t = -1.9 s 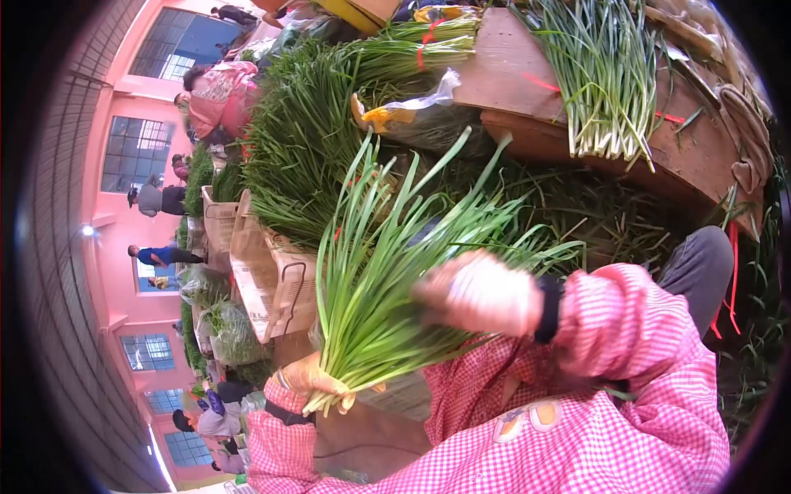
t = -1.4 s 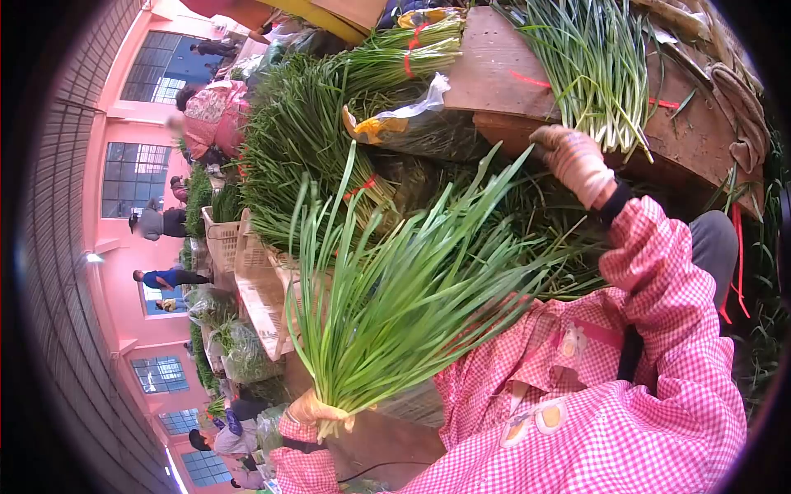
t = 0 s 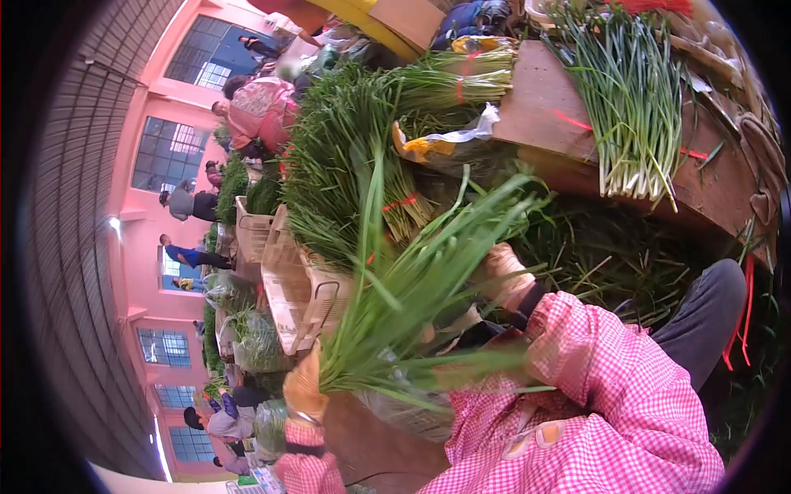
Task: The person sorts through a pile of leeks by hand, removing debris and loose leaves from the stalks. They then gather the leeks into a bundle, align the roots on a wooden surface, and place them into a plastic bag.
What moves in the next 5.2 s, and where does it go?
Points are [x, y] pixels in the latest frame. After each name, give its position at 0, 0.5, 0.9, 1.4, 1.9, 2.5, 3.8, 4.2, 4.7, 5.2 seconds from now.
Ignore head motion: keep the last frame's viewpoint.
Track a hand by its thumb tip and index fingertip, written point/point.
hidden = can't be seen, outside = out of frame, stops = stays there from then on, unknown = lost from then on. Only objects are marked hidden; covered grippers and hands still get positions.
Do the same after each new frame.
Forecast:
bunch of green leeks: [402, 303] [376, 301] [353, 306] [331, 296] [339, 346] [385, 243] [382, 266] [398, 281] [384, 290] [378, 304]
left hand: [320, 379]/[315, 348] [265, 352]/[268, 328] [256, 337]/[261, 310] [265, 334]/[274, 303] [280, 329]/[269, 309] [321, 312]/[297, 286] [409, 358]/[434, 315] [359, 317]/[433, 257] [361, 303]/[392, 241] [347, 305]/[363, 252]
right hand: [470, 234]/[462, 237] [538, 196]/[538, 191] [572, 172]/[570, 163] [313, 345]/[305, 326] [272, 361]/[259, 348] [359, 366]/[345, 323] [424, 315]/[408, 306] [450, 309]/[438, 317] [438, 316]/[439, 315] [518, 356]/[501, 347]

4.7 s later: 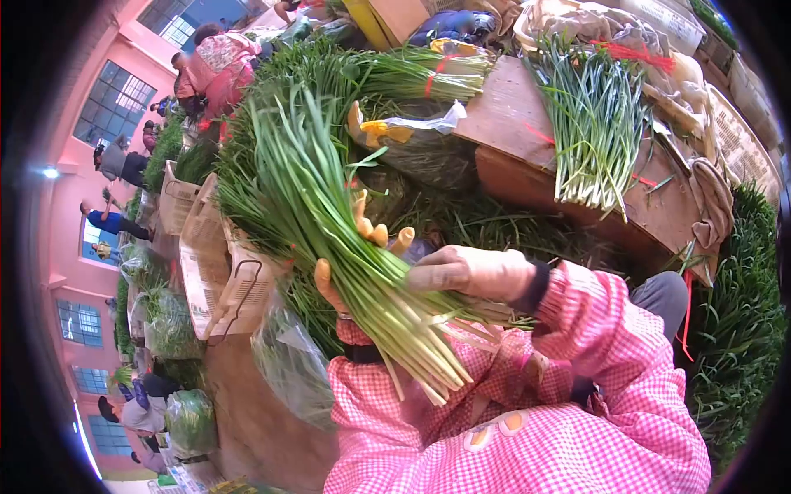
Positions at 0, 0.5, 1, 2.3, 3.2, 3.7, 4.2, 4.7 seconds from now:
bunch of green leeks: [346, 253] [327, 275] [321, 278] [305, 312] [294, 312] [301, 313] stops
left hand: [317, 266]/[358, 202] [294, 271]/[316, 215] [281, 282]/[299, 219] [263, 318]/[259, 262] [267, 315]/[267, 258] [266, 308]/[264, 287] [263, 295]/[269, 252] [265, 290]/[264, 255]
right hand: [416, 283]/[403, 289] [491, 336]/[475, 325] [468, 275]/[463, 246] [436, 374]/[406, 349] [375, 317]/[373, 298] [375, 331]/[385, 326] [484, 319]/[479, 313] [424, 378]/[408, 369]

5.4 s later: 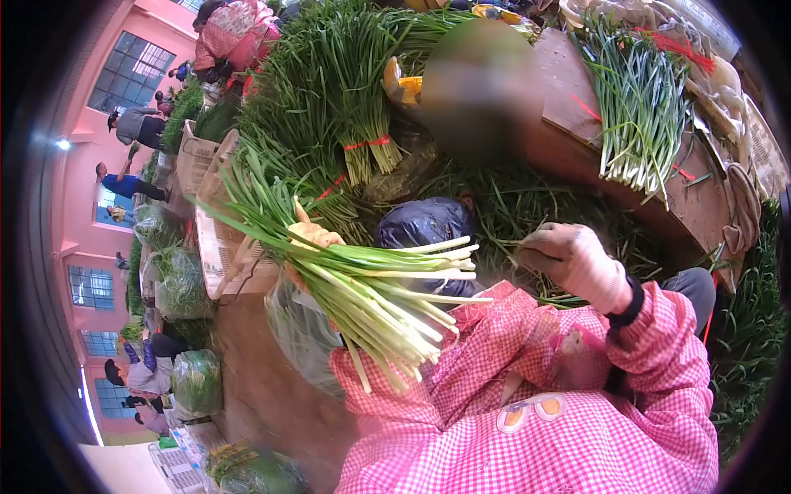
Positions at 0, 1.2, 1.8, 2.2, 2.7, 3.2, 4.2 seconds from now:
bunch of green leeks: [334, 272] [340, 255] [340, 252] [343, 256] [354, 257] [338, 257] [321, 269]
left hand: [288, 244]/[292, 203] [304, 244]/[308, 217] [301, 244]/[299, 216] [298, 249]/[298, 223] [304, 253]/[308, 228] [303, 257]/[312, 232] [298, 288]/[313, 224]
right hand: [520, 274]/[523, 261] [446, 305]/[470, 297] [439, 299]/[460, 289] [525, 281]/[523, 275] [463, 291]/[456, 274] [452, 310]/[470, 301] [397, 314]/[390, 282]

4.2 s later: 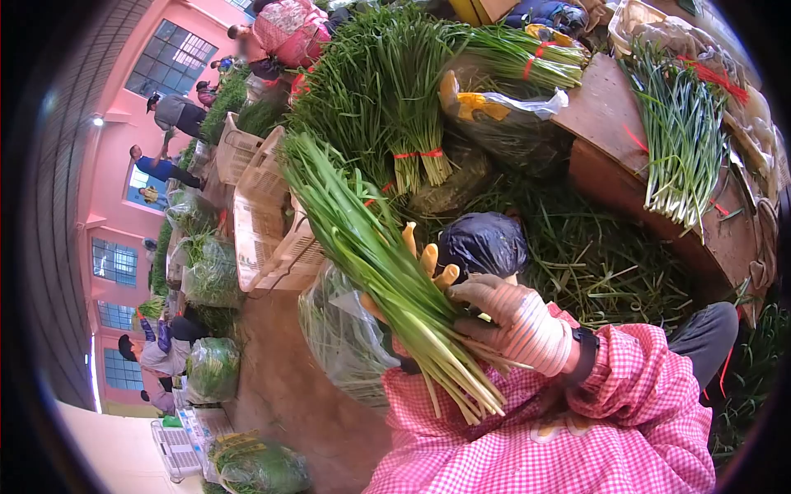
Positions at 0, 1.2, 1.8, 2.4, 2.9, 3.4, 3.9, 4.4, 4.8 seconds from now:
bunch of green leeks: [389, 278] [676, 145] [699, 137] [694, 139] [673, 145] [675, 144] [673, 137] [675, 140] [669, 141]
left hand: [361, 294]/[383, 232] [675, 112]/[686, 117] [685, 121]/[687, 132] [678, 138]/[674, 131] [667, 151]/[638, 111] [667, 147]/[648, 123] [665, 143]/[657, 123] [668, 145]/[655, 122] [659, 143]/[650, 122]
right hand: [462, 328]/[457, 297] [682, 284]/[667, 220] [696, 194]/[698, 188] [699, 199]/[696, 193] [702, 237]/[702, 229] [698, 176]/[703, 165] [691, 203]/[687, 197] [679, 183]/[681, 181] [705, 243]/[695, 239]

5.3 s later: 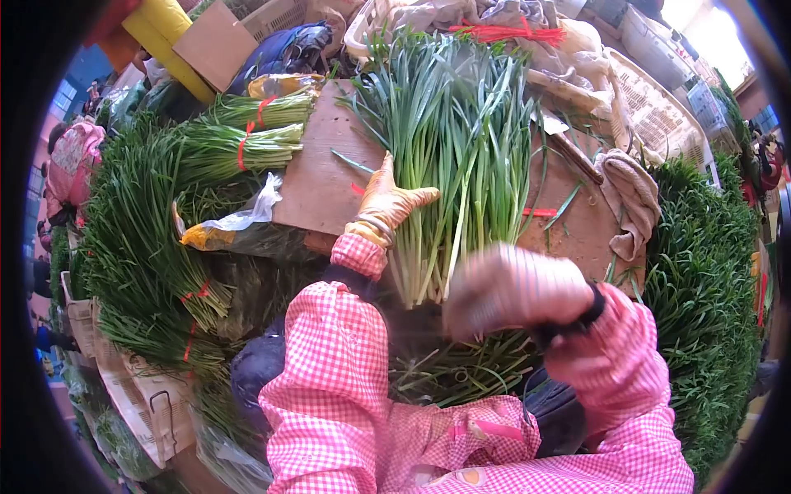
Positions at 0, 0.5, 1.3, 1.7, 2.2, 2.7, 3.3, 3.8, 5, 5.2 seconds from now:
bunch of green leeks: [439, 173] [439, 166] [436, 167] [438, 171] [437, 169] [441, 170] [433, 168] [455, 170] [449, 160] [447, 160]
left hand: [437, 195]/[386, 154] [439, 196]/[394, 155] [423, 191]/[408, 156] [424, 191]/[404, 153] [417, 194]/[407, 156] [417, 191]/[401, 160] [419, 188]/[405, 158] [447, 189]/[383, 172] [474, 218]/[398, 166] [469, 215]/[396, 169]
right hand: [468, 332]/[456, 319] [433, 311]/[430, 303] [441, 273]/[435, 259] [423, 410]/[413, 399] [458, 262]/[440, 231] [429, 280]/[441, 270] [406, 410]/[403, 402] [507, 268]/[519, 242] [509, 252]/[510, 249] [513, 250]/[521, 249]

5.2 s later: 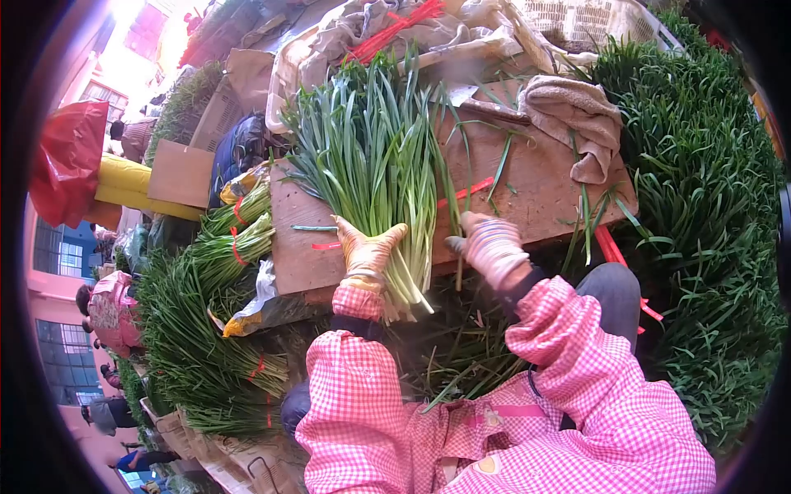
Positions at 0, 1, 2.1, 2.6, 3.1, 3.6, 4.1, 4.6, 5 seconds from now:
red tie strip: [467, 191] [467, 191] [467, 191] [463, 193] [451, 190] stops
left hand: [403, 227]/[336, 218] [377, 229]/[336, 215] [336, 228]/[334, 222] [328, 233]/[328, 234] [317, 246]/[318, 243] [328, 245]/[330, 238] [340, 238]/[343, 232] [333, 307]/[331, 303] [257, 397]/[256, 379]
right hand: [456, 238]/[468, 232] [382, 352]/[382, 354] [409, 250]/[435, 245] [413, 244]/[433, 241] [389, 341]/[371, 330] [403, 311]/[403, 316] [410, 263]/[421, 259] [407, 350]/[399, 328] [419, 378]/[412, 368]

